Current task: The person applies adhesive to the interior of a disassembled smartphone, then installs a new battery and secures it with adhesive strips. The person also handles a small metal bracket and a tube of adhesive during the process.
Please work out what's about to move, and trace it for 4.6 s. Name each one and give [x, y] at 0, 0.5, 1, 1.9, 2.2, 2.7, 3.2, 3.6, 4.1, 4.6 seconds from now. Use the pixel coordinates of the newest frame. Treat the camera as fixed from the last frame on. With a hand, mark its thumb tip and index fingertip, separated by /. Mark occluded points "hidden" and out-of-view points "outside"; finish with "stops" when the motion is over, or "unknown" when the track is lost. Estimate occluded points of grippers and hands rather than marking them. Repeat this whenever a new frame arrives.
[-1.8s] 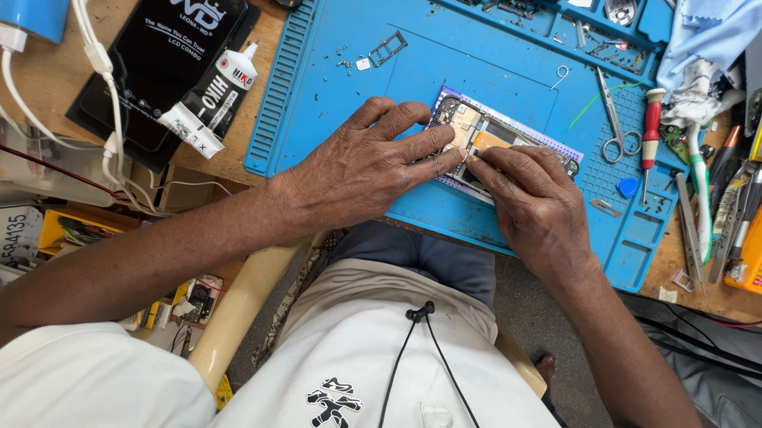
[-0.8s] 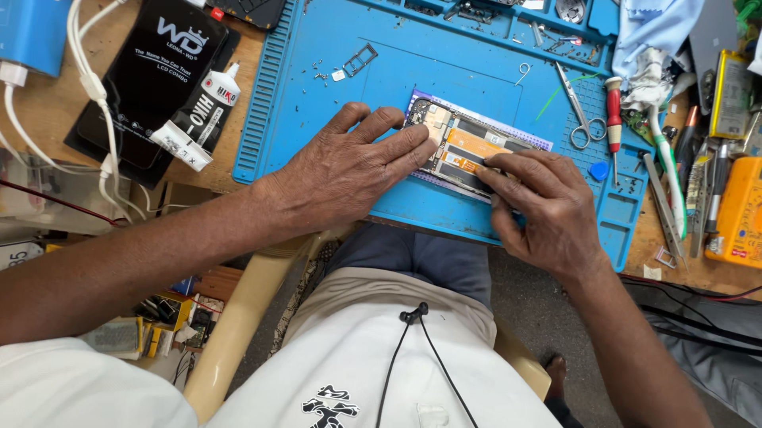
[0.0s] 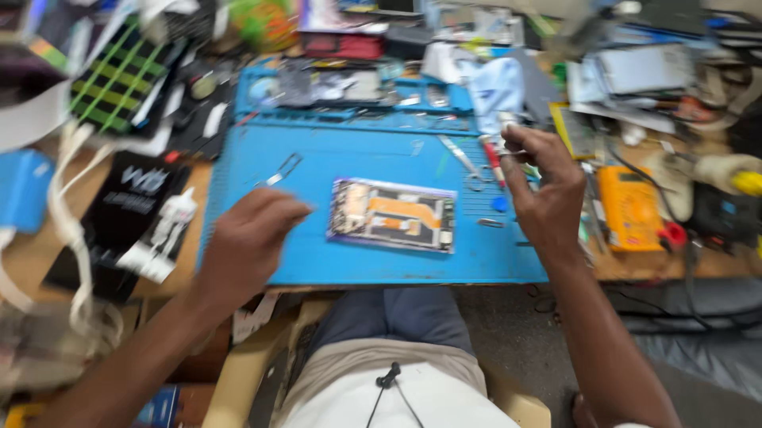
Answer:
opened smartphone with orange flex cable: [392, 216] [392, 216] [392, 216] [392, 216] [392, 216] [392, 216] [392, 216] [381, 210] [354, 212] [347, 213]
yellow-edged phone battery: [574, 131] [574, 131] [574, 131] [574, 131] [563, 116] [524, 173] [407, 304] [464, 233] [391, 221] [376, 220]
left hand: [294, 227]/[302, 213] [239, 205]/[232, 199] outside [318, 243]/[312, 233] [326, 226]/[322, 215] [340, 263]/[342, 227] [384, 294]/[399, 272] [357, 205]/[369, 182] [369, 186]/[374, 182] [369, 185]/[380, 180]

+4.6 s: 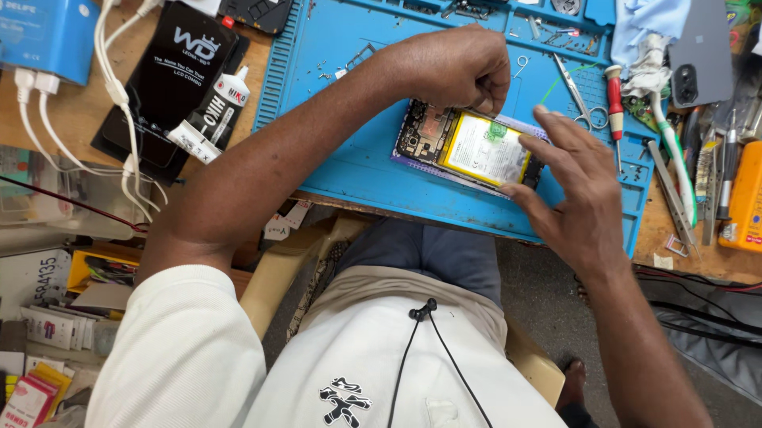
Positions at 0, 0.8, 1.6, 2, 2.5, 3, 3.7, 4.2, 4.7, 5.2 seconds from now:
opened smartphone with orange flex cable: [438, 138] [439, 139] [482, 147] [474, 141] [475, 144] [483, 139] [484, 142] [489, 144] stops
yellow-edged phone battery: [487, 151] [484, 152] [650, 152] [614, 159] [611, 165] stops
small metal blade: [588, 176] [588, 176] [588, 176] [588, 176] [581, 173] [574, 170] [487, 183] [474, 173] [470, 170] [465, 173]
left hand: [480, 109]/[496, 106] [483, 112]/[490, 110] [446, 153]/[451, 150] [448, 160]/[455, 155] [445, 160]/[451, 157] [455, 159]/[466, 153] [457, 160]/[469, 154] [458, 163]/[472, 157] [466, 166]/[475, 159] [466, 169]/[478, 160]
right hand: [492, 196]/[514, 141] [506, 156]/[512, 129] [716, 152]/[717, 141] [634, 156]/[663, 127] [519, 189]/[523, 172] [589, 184]/[592, 173] [505, 191]/[501, 174] [495, 183]/[487, 173] [492, 180]/[482, 168] [491, 182]/[480, 170]

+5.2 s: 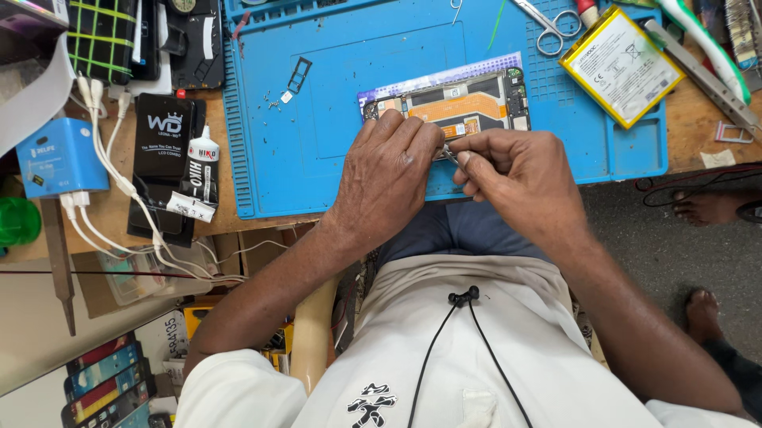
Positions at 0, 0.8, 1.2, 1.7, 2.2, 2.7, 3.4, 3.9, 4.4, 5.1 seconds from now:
opened smartphone with orange flex cable: [446, 114] [447, 109] [449, 109] [451, 109] [454, 108] [458, 105] [461, 98] [446, 128] [446, 128] [441, 137]
small metal blade: [446, 150] [447, 151] [449, 151] [448, 152] [451, 152] [463, 149] [457, 146] [579, 136] [559, 134] hidden
left hand: [425, 155]/[430, 144] [431, 152]/[433, 143] [436, 150]/[436, 145] [436, 145]/[437, 141] [442, 145]/[439, 139] [448, 145]/[443, 139] [446, 140]/[438, 134] [326, 156]/[342, 146] [343, 149]/[345, 141] [431, 209]/[430, 152]
right hand: [465, 155]/[453, 144] [463, 153]/[451, 142] [465, 151]/[450, 142] [465, 153]/[451, 146] [469, 153]/[454, 145] [468, 156]/[465, 143] [460, 158]/[459, 136] [588, 149]/[594, 126] [579, 148]/[577, 130] [500, 170]/[488, 143]

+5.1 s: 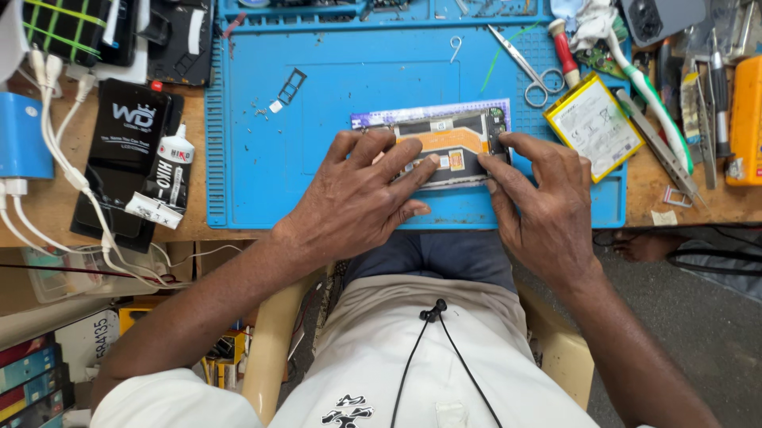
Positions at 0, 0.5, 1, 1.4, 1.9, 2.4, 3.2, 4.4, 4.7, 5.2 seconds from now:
opened smartphone with orange flex cable: [432, 150] [434, 154] [443, 143] [439, 144] [444, 143] [460, 140] [430, 137] [426, 131] [429, 132] [444, 138]
purple HD+COMBO card: [431, 111] [431, 111] [431, 111] [431, 111] [431, 111] [431, 111] [431, 111] [407, 84] [410, 146] [410, 146]
small metal blade: hidden hidden hidden [557, 170] [556, 159] [552, 160] [552, 156] hidden hidden [559, 159]
left hand: [426, 217]/[431, 162] [413, 169]/[413, 138] [452, 100]/[446, 100] [440, 100]/[447, 98] [458, 114]/[453, 99] [452, 186]/[468, 173] [470, 163]/[465, 157] [429, 224]/[435, 187] [379, 124]/[388, 108] [398, 104]/[400, 100]
right hand: [490, 186]/[483, 159] [494, 180]/[495, 147] [518, 157]/[521, 122] [567, 153]/[572, 126] [562, 175]/[568, 156] [559, 170]/[564, 160] [566, 171]/[575, 164] [468, 137]/[462, 91] [469, 116]/[455, 88] [570, 160]/[571, 139]

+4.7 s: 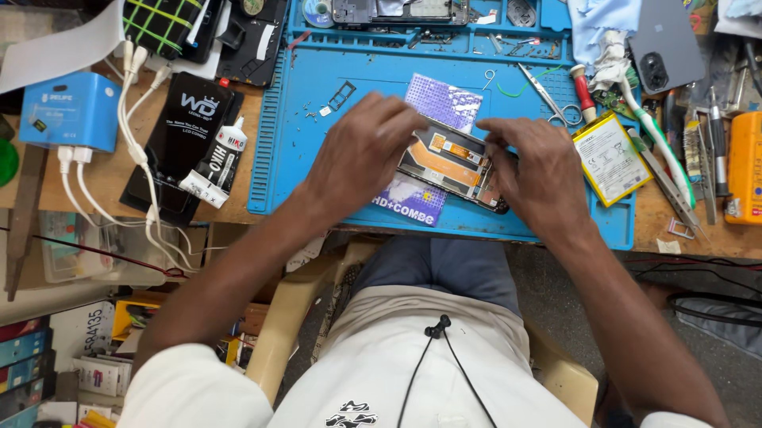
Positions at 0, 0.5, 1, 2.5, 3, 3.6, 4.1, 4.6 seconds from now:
opened smartphone with orange flex cable: [444, 160] [454, 168] [461, 152] [483, 136] [430, 127] [422, 127] stops
small metal blade: hidden [557, 197] [571, 201] hidden [505, 147] [466, 162] [439, 149] [441, 149]
left hand: [410, 143]/[421, 130] [426, 131]/[428, 127] [423, 144]/[417, 136] [491, 82]/[501, 58] [374, 119]/[368, 97] [374, 130]/[368, 110] stops
right hand: [486, 149]/[478, 123] [567, 199]/[568, 180] [586, 214]/[589, 205] [470, 224]/[532, 150] [513, 169]/[509, 164] [482, 168]/[466, 160] [460, 159]/[445, 151] [465, 159]/[446, 148]

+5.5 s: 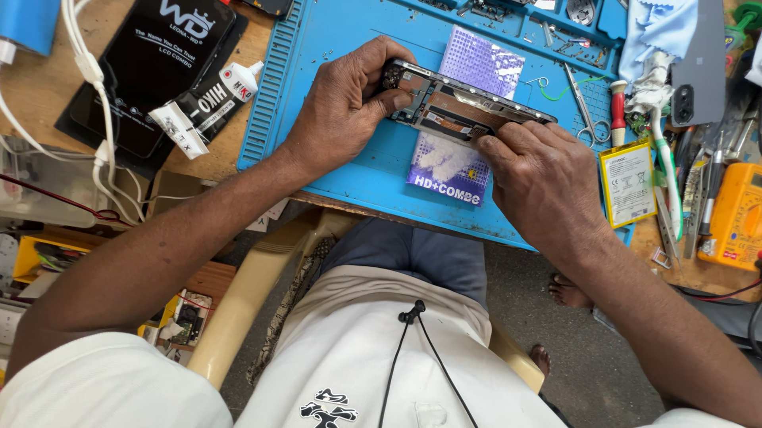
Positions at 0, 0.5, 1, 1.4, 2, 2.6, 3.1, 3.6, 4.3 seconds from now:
opened smartphone with orange flex cable: [467, 111] [463, 109] [457, 110] [450, 101] [454, 101] [458, 103] [455, 101] [458, 101] [484, 102]
small metal blade: [476, 140] [478, 144] [489, 154] [492, 151] [497, 147] [467, 141] [497, 142] [552, 182] [552, 182]
left hand: [413, 99]/[413, 80] [412, 98]/[412, 77] [410, 95]/[408, 74] [409, 92]/[404, 71] [418, 93]/[413, 68] [422, 98]/[417, 71] [413, 94]/[412, 68] [413, 82]/[418, 59] [428, 91]/[423, 58]
right hand: [501, 161]/[483, 142] [509, 167]/[489, 145] [515, 167]/[502, 161] [494, 154]/[506, 163] [510, 163]/[511, 152] [476, 149]/[478, 141] [510, 142]/[513, 140] [573, 192]/[575, 164] [529, 197]/[547, 186]

